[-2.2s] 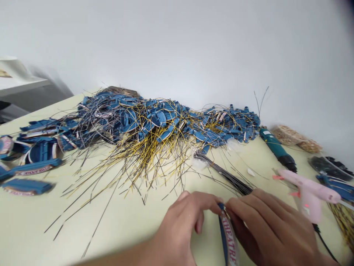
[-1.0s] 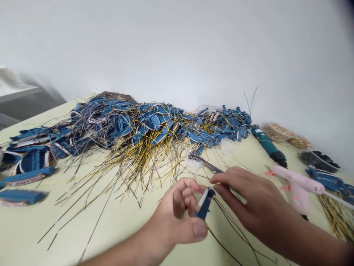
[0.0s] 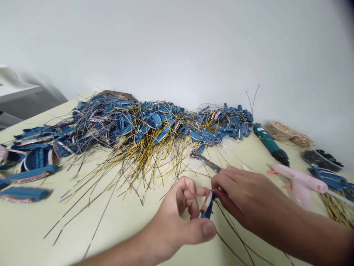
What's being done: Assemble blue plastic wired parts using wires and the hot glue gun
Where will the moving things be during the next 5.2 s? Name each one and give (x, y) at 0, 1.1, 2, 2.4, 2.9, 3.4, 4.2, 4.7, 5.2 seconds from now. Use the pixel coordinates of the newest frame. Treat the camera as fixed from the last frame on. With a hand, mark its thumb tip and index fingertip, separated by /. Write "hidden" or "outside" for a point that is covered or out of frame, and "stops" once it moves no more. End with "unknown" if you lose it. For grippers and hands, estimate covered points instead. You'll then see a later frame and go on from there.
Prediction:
blue plastic theatre sign part with wires: (208, 205) (211, 208) (213, 211) (214, 223) (222, 237) (223, 238) (217, 228) (214, 214) (210, 208)
left hand: (217, 235)/(192, 200) (214, 227)/(193, 200) (217, 235)/(194, 202) outside/(197, 213) outside/(199, 227) outside/(196, 233) outside/(200, 215) (208, 227)/(204, 201) (202, 214)/(201, 199)
right hand: (222, 189)/(223, 202) (225, 198)/(225, 210) (223, 202)/(225, 212) (228, 203)/(227, 216) (231, 209)/(228, 221) (232, 210)/(223, 221) (227, 201)/(226, 215) (228, 205)/(240, 218) (227, 203)/(239, 214)

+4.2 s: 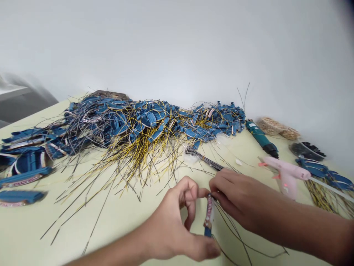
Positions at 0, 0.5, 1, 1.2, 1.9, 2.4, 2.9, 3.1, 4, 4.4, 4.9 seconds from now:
blue plastic theatre sign part with wires: (209, 216) (206, 203) (202, 198) (201, 198) (202, 198) (200, 192) (200, 193) (200, 194) (199, 196) (201, 197) (201, 198)
left hand: (220, 257)/(194, 205) (199, 212)/(196, 193) (193, 203)/(194, 191) (193, 204)/(194, 191) (192, 202)/(195, 191) (187, 191)/(195, 185) (186, 189)/(194, 188) (186, 191)/(195, 188) (184, 199)/(212, 186) (185, 201)/(214, 190) (188, 209)/(215, 187)
right hand: (218, 191)/(218, 204) (219, 195)/(229, 206) (218, 193)/(229, 202) (219, 193)/(229, 200) (216, 192)/(227, 198) (213, 178)/(219, 186) (217, 187)/(219, 196) (217, 189)/(222, 197) (210, 187)/(218, 190) (212, 187)/(220, 190) (214, 186)/(218, 188)

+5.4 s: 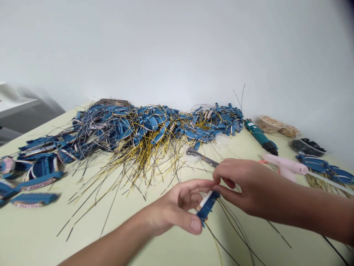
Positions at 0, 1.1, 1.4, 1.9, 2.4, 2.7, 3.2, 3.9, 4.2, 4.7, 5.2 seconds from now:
blue plastic theatre sign part with wires: (207, 206) (212, 208) (208, 207) (205, 197) (206, 198) (206, 198) (206, 198) (206, 200) (205, 196) (203, 189) (207, 192)
left hand: (199, 238)/(215, 185) (222, 247)/(209, 180) (221, 246)/(206, 174) (206, 215)/(204, 172) (207, 219)/(206, 173) (210, 225)/(205, 173) (210, 224)/(203, 173) (214, 231)/(205, 174) (204, 215)/(201, 168) (197, 203)/(202, 170) (192, 195)/(213, 178)
right hand: (220, 185)/(223, 191) (218, 186)/(214, 192) (214, 182)/(215, 194) (213, 182)/(215, 192) (214, 181)/(221, 190) (214, 182)/(217, 190) (213, 182)/(212, 188) (212, 184)/(212, 192) (214, 178)/(219, 189) (220, 173)/(215, 184) (237, 195)/(222, 182)

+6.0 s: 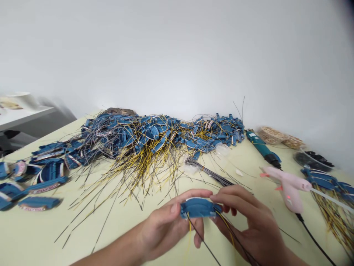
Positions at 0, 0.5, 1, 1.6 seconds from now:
blue plastic theatre sign part with wires: (200, 208) (200, 209) (200, 211) (200, 220)
left hand: (178, 207)/(212, 196) (178, 204)/(214, 198) (178, 210)/(214, 200) (178, 241)/(214, 203)
right hand: (217, 211)/(212, 202) (220, 211)/(215, 205) (223, 214)/(215, 205) (220, 218)/(214, 208)

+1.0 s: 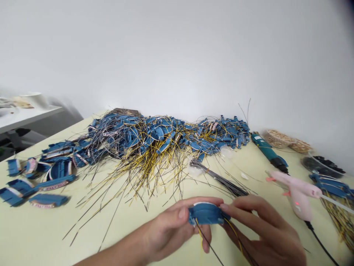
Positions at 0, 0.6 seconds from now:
blue plastic theatre sign part with wires: (208, 214) (208, 223)
left hand: (187, 212)/(222, 203) (188, 244)/(222, 206)

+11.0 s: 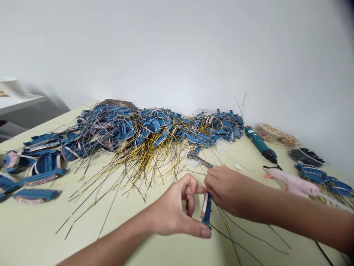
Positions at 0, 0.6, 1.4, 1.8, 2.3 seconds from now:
left hand: (214, 239)/(194, 195) (214, 244)/(194, 199) (214, 246)/(194, 202) (215, 247)/(194, 203) (213, 247)/(194, 205)

